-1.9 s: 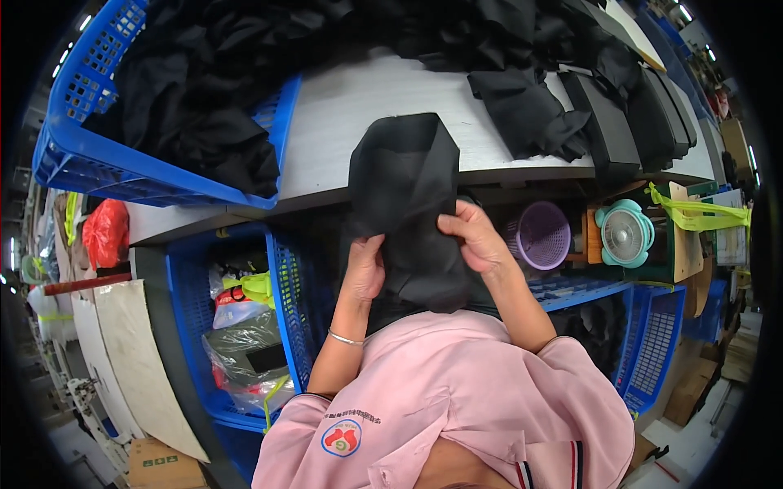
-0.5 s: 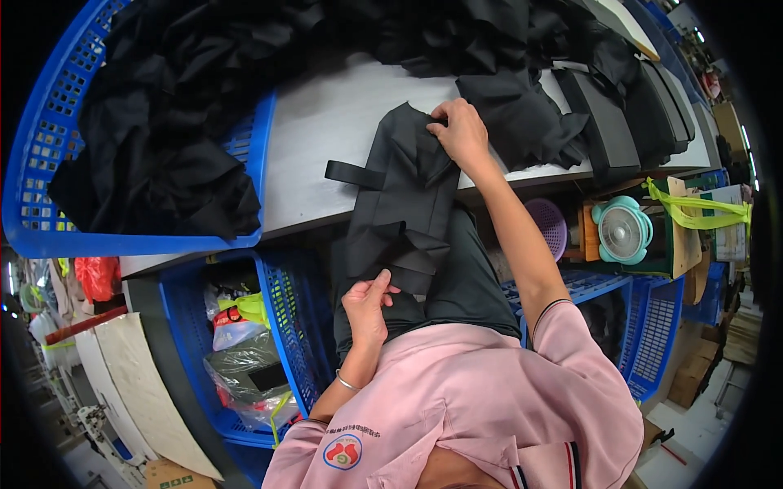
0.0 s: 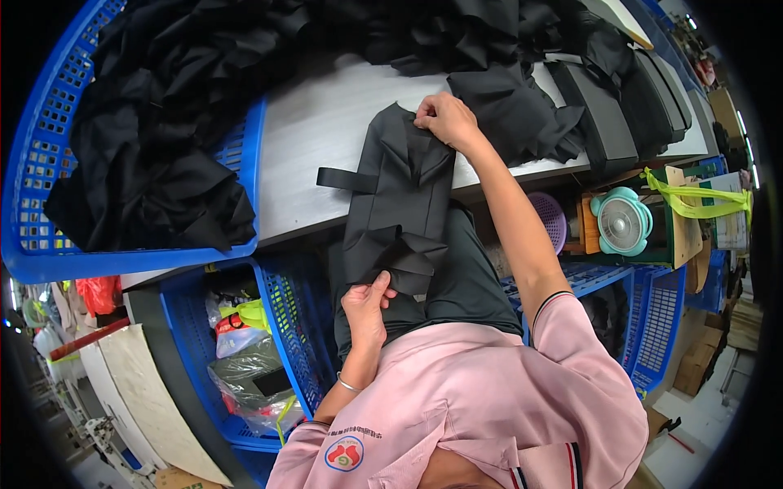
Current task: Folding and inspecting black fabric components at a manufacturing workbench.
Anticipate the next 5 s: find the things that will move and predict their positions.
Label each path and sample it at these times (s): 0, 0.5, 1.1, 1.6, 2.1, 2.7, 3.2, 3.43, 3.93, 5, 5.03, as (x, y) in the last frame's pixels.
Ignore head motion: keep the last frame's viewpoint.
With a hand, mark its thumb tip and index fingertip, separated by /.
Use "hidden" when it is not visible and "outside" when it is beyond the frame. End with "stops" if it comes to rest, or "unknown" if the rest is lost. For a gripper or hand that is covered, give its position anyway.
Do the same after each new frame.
black fabric pouch with strap loop: (398, 199) (399, 196) (434, 236) (482, 286) (596, 372) hidden hidden hidden hidden hidden hidden
black fabric pouch with strap loop: (502, 108) (502, 108) (502, 108) (502, 108) (502, 108) (502, 108) (456, 126) (443, 139) (438, 138) (424, 183) (410, 181)
left hand: (386, 274)/(386, 279) (385, 273)/(388, 278) (388, 292)/(382, 287) (404, 302)/(407, 295) (398, 284)/(397, 278) (405, 293)/(408, 287) (444, 220)/(428, 179) (423, 195)/(426, 180) (415, 202)/(409, 169) (369, 176)/(383, 170) (365, 170)/(379, 164)
right hand: (418, 125)/(422, 120) (421, 116)/(422, 115) (483, 191)/(491, 183) (534, 297)/(533, 285) (571, 391)/(575, 384) (546, 241)/(542, 235) (441, 180)/(454, 189) (452, 211)/(444, 198) (436, 213)/(429, 195) (399, 218)/(394, 204) (396, 235)/(395, 218)

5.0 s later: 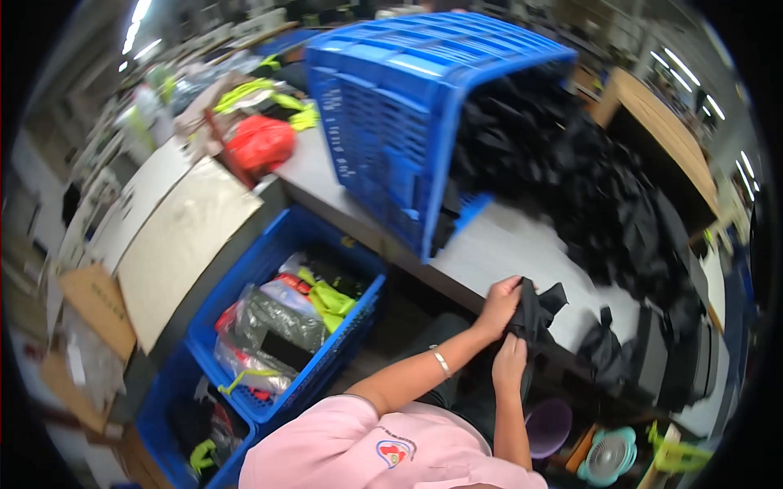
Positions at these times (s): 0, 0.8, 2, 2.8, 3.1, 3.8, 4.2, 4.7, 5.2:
black fabric pouch with strap loop: (533, 312) (517, 346) (478, 336) (483, 326) (481, 336) (524, 272) (564, 271) (574, 275) (546, 264)
left hand: (526, 283)/(533, 287) (536, 317)/(531, 315) (512, 319)/(516, 292) (474, 335)/(481, 319) (465, 342)/(474, 330) (483, 309)/(484, 296) (510, 287)/(510, 265) (550, 298)/(551, 294) (525, 318)/(531, 303)
right hand: (503, 334)/(505, 327) (534, 356)/(531, 341) (512, 345)/(518, 344) (572, 318)/(567, 312) (527, 328)/(539, 312) (578, 283)/(579, 283) (515, 299)/(528, 298) (556, 311)/(562, 309) (518, 309)/(524, 305)

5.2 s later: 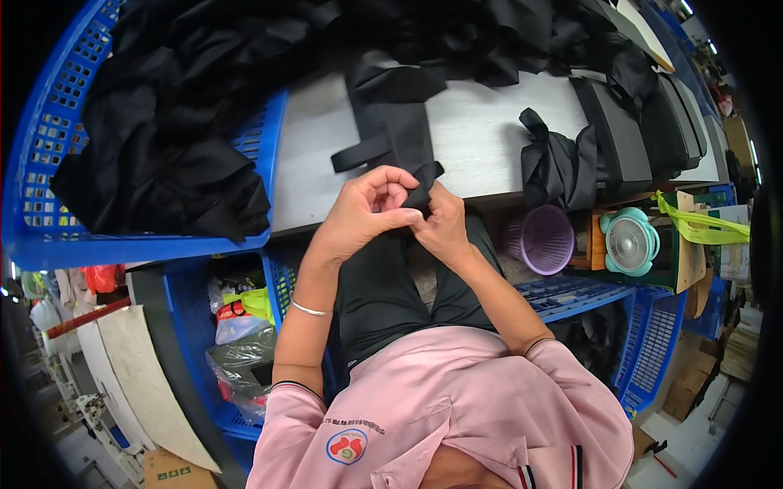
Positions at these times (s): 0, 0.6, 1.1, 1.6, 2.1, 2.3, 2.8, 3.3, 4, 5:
black fabric pouch with strap loop: (394, 132) (379, 147) (382, 132) (382, 132) (382, 132) (382, 132) (382, 132) (382, 132) (382, 132) (446, 172)
crumpled black fabric pouch: (558, 164) (558, 164) (554, 163) (514, 116) (530, 122) stops
flat black stiffener panel: (615, 132) (615, 132) (615, 132) (615, 132) (614, 130) (615, 129) (605, 169) (419, 254) (474, 246) (447, 266)
left hand: (416, 218)/(413, 192) (361, 186)/(344, 172) (356, 192)/(322, 167) (355, 218)/(327, 196) (382, 237)/(355, 215) (395, 245)/(374, 222) (484, 281)/(481, 223) (439, 286)/(451, 231) (413, 235)/(391, 207) (420, 288)/(395, 240)
right hand: (404, 202)/(410, 191) (426, 183)/(432, 170) (595, 156)/(618, 150) (513, 102)/(530, 94) (593, 145)/(600, 145) (603, 142)/(603, 144) (591, 213)/(600, 204) (474, 302)/(476, 300) (494, 286)/(488, 255) (462, 206)/(446, 187)

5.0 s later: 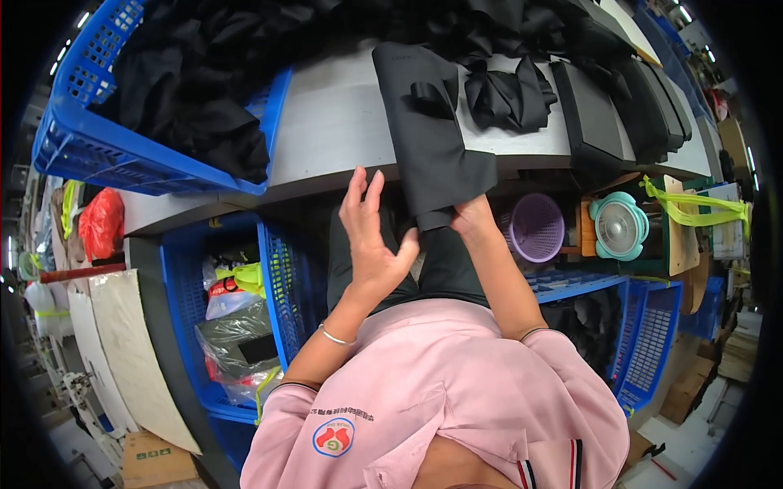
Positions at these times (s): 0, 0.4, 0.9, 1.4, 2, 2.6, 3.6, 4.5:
black fabric pouch with strap loop: (431, 134) (430, 140) (422, 147) (397, 131) (413, 121) (407, 133) (399, 222) (419, 219)
left hand: (405, 233)/(380, 176) (402, 224)/(413, 179) (407, 230)/(408, 188) (360, 216)/(354, 183) (405, 212)/(414, 220) (379, 221)/(379, 217) (375, 212)/(377, 199) (398, 218)/(390, 207)
right hand: (445, 161)/(431, 149) (449, 171)/(432, 158) (442, 174)/(428, 158) (399, 186)/(395, 164) (388, 198)/(388, 183) (391, 200)/(395, 193) (428, 213)/(430, 213) (484, 188)/(488, 181)

